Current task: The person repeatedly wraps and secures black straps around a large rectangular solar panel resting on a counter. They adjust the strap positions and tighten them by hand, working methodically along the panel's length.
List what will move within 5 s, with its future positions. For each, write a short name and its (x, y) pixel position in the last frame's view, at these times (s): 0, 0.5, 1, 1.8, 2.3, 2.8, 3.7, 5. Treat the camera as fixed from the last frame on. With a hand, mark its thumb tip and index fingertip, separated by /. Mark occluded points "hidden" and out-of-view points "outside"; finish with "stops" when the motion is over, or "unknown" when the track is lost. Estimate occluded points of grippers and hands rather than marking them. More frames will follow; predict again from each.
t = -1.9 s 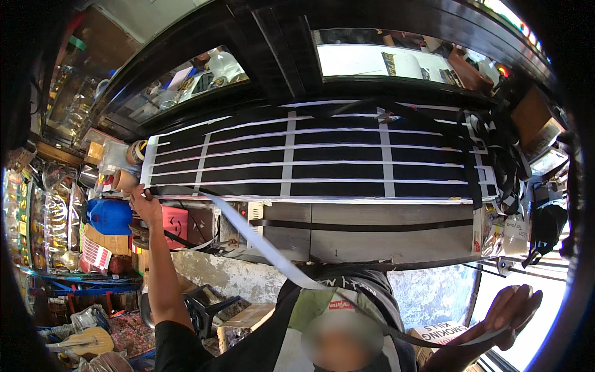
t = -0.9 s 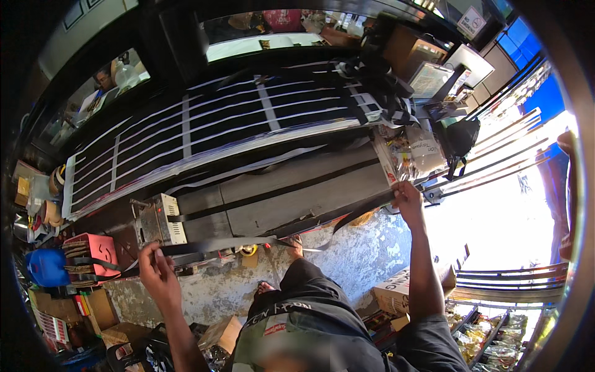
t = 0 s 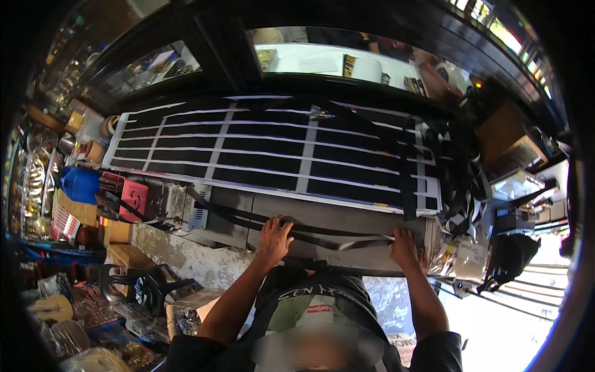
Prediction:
black strap with pale backing: (314, 242) (299, 238) (345, 248) (330, 220) (312, 196) hidden hidden hidden
black strap with pale backing: (314, 230) (283, 233) (345, 254) (321, 222) (315, 199) hidden hidden hidden
pair of black webbing straps: (144, 219) (144, 219) (144, 219) (144, 219) (144, 219) (144, 219) (158, 224) (91, 220)
left hand: (294, 241)/(292, 220) (348, 264)/(356, 242) (278, 233)/(273, 222) (247, 183)/(247, 175) (217, 144)/(213, 135) (255, 292)/(250, 289) (192, 204)/(187, 199) (130, 240)/(134, 233)
right hand: (394, 248)/(394, 233) (392, 296)/(392, 283) (449, 282)/(447, 276) (469, 265)/(470, 261) (420, 204)/(423, 198) (367, 261)/(366, 256) (237, 287)/(241, 281) (127, 236)/(129, 228)

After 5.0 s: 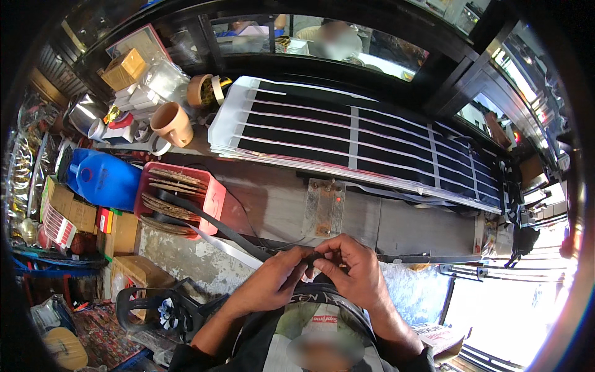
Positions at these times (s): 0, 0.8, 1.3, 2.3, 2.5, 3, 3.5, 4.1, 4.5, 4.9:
pair of black webbing straps: (253, 251) (254, 248) (336, 251) (404, 234) (406, 232) (414, 232) (429, 229) (425, 232) stops
left hand: (305, 269)/(315, 257) (306, 275)/(315, 263) (311, 262)/(318, 236) (331, 245)/(313, 223) (311, 235)/(295, 208) (282, 224)/(278, 202) (359, 206)/(349, 200) (344, 212)/(339, 211) (349, 213)/(340, 212) (348, 214)/(339, 212)
right hand: (317, 264)/(322, 251) (325, 266)/(328, 257) (375, 252)/(381, 251) (466, 235)/(466, 235) (467, 236)/(466, 236) (469, 236)/(472, 237) (465, 237)/(471, 234) (461, 239)/(469, 236) (461, 241)/(468, 236) (459, 246)/(467, 236)

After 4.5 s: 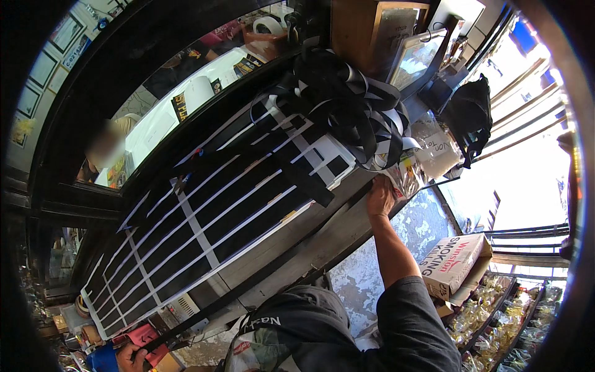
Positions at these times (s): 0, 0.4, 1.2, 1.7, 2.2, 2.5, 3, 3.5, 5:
pair of black webbing straps: (270, 268) (265, 270) (242, 286) (245, 287) (247, 287) (250, 286) stops
left hand: (145, 352)/(140, 355) (148, 351)/(142, 353) (146, 336)/(143, 340) (151, 336)/(151, 344) (156, 334)/(156, 340) (163, 331)/(163, 333) (165, 331)/(166, 332) stops
right hand: (373, 190)/(377, 179) (375, 198)/(377, 178) (384, 180)/(386, 176) (386, 175)/(388, 179) stops

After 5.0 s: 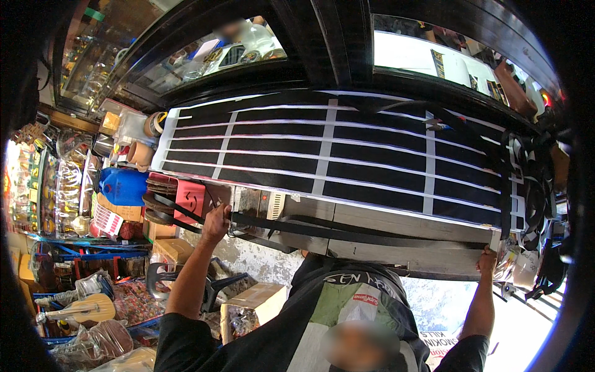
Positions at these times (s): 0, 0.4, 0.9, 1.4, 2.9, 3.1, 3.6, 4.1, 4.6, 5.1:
pair of black webbing straps: (349, 233) (348, 234) (349, 233) (364, 234) (276, 349) (272, 355) (334, 361) (426, 300) (416, 295) (454, 279)
pair of black webbing straps: hidden hidden hidden (188, 218) (208, 230) stops
left hand: (229, 207)/(226, 211) (229, 209)/(227, 209) (229, 208)/(227, 209) (227, 213)/(223, 216) (284, 339)/(282, 332) (243, 325)/(239, 320) (269, 303)/(267, 297) (311, 266)/(304, 256) (409, 279)/(419, 257) (326, 281)/(339, 253)
right hand: (488, 244)/(483, 254) (488, 245)/(482, 254) (488, 246)/(482, 253) (487, 246)/(481, 250) outside outside outside (538, 321)/(542, 313) (444, 314)/(443, 306) unknown

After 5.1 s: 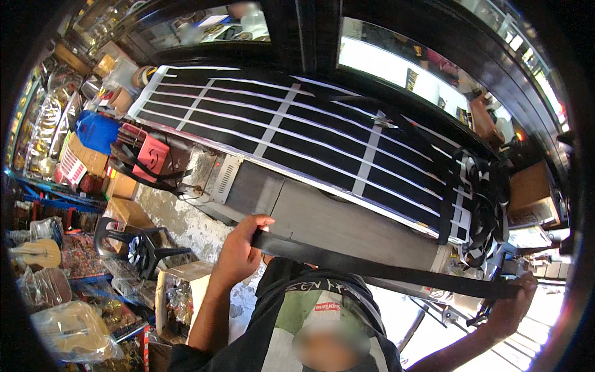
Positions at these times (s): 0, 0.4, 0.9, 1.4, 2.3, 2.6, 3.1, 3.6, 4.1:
pair of black webbing straps: (381, 271) (378, 256) (382, 253) (388, 262) (412, 267) (404, 264) (373, 223) (343, 199) hidden
left hand: (254, 248)/(270, 222) (247, 227)/(259, 208) (250, 195)/(252, 179) (276, 211)/(274, 200) (335, 244)/(339, 238) (324, 230)/(328, 227) (252, 146)/(251, 143) (217, 120)/(233, 104) (279, 251)/(280, 242)
right hand: (524, 293)/(526, 282) (539, 305)/(532, 301) (532, 313)/(529, 308) (508, 306)/(507, 301) (498, 300)/(498, 297) (512, 301)/(514, 296) (487, 283)/(488, 280) (459, 239)/(462, 232) (412, 259)/(417, 248)

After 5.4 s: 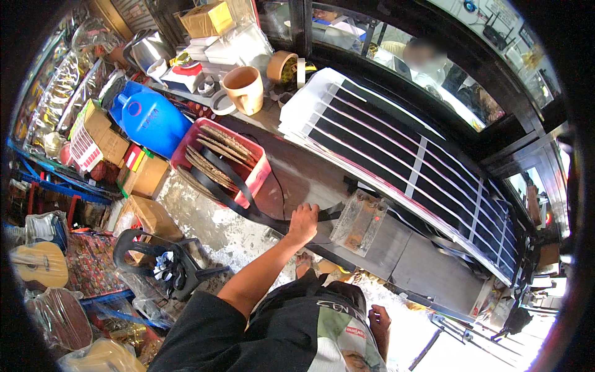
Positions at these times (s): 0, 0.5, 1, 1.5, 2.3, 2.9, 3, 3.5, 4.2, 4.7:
pair of black webbing straps: (279, 224) (265, 233) (323, 255) (351, 256) (371, 267) (456, 280) (480, 278) (526, 286) (512, 288) (507, 282)
left hand: (314, 219)/(314, 211) (306, 217)/(301, 210) (323, 269)/(342, 241) (326, 268)/(354, 246) (336, 277)/(337, 271) (360, 274)/(364, 260) (364, 268)/(371, 252) (366, 254)/(387, 238) (353, 242)/(339, 205) (376, 233)/(355, 202)
right hand: (371, 312)/(373, 307) (365, 306)/(368, 300) (350, 267)/(353, 251) (364, 275)/(374, 255) (365, 277)/(368, 263) (397, 269)/(394, 263) (408, 268)/(405, 263) (466, 279)/(465, 274) (473, 301)/(475, 299) (468, 299)/(474, 295)

